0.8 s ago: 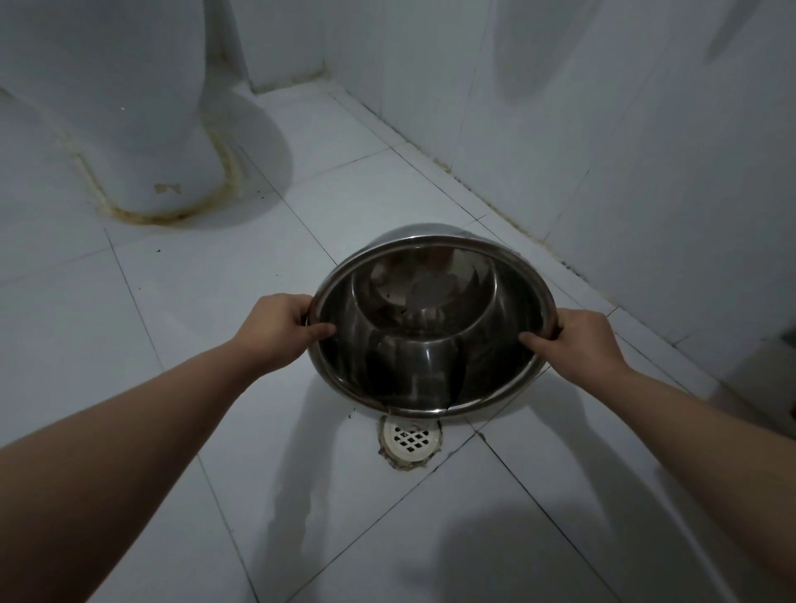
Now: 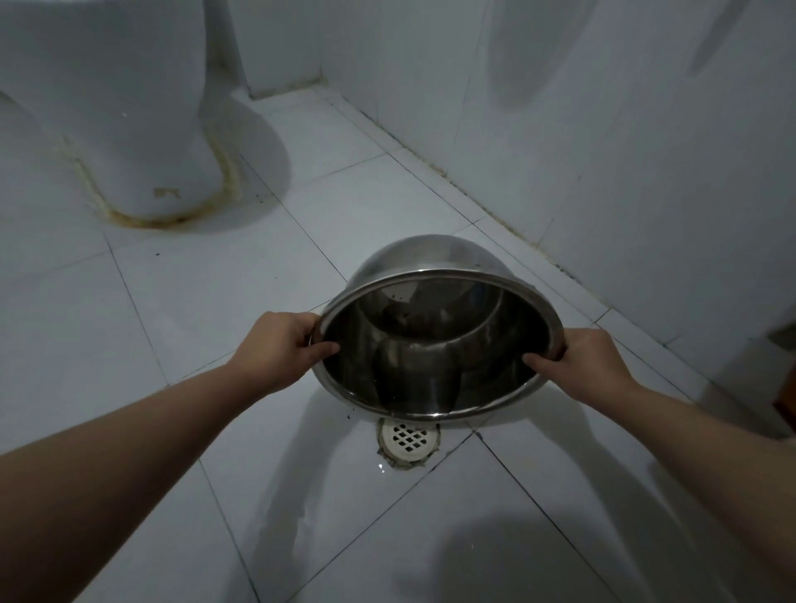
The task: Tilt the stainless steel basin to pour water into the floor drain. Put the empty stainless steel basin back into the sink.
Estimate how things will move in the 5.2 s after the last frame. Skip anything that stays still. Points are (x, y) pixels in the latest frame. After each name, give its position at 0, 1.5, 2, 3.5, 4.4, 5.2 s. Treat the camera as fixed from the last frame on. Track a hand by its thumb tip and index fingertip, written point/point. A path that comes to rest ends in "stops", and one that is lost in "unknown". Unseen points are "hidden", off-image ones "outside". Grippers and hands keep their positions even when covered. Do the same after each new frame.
stainless steel basin: (437, 328) (436, 327) (424, 322) (362, 251) hidden hidden
left hand: (335, 342)/(320, 352) (325, 366)/(304, 378) (319, 337)/(306, 339) (242, 187)/(252, 197) unknown
right hand: (524, 356)/(539, 366) (523, 368)/(546, 377) (519, 359)/(541, 371) (466, 201)/(463, 183) unknown

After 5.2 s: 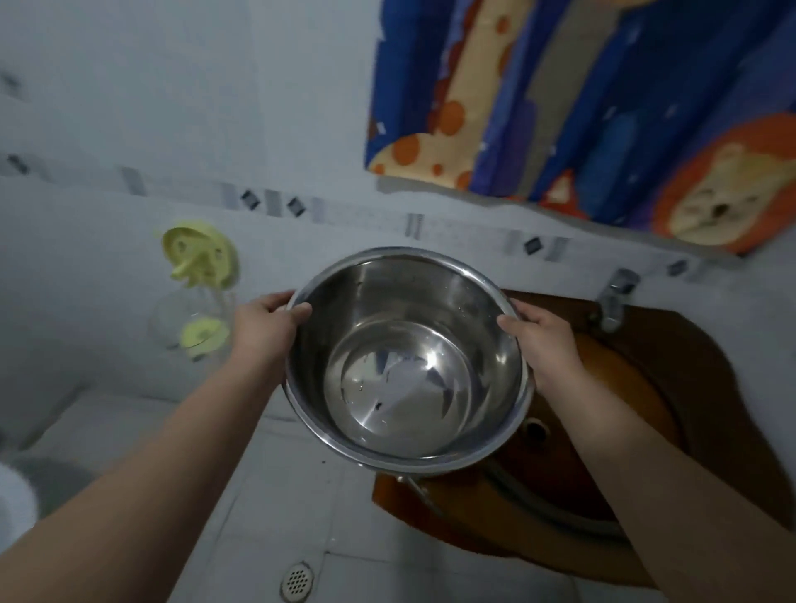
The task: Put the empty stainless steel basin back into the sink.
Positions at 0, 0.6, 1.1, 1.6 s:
stainless steel basin: (407, 361) (588, 419) (564, 412) (557, 414)
left hand: (308, 308)/(302, 292) (514, 354)/(503, 349) (500, 361)/(487, 359) (496, 365)/(486, 365)
right hand: (497, 319)/(499, 298) (674, 401)/(669, 388) (634, 395)/(629, 384) (625, 399)/(621, 390)

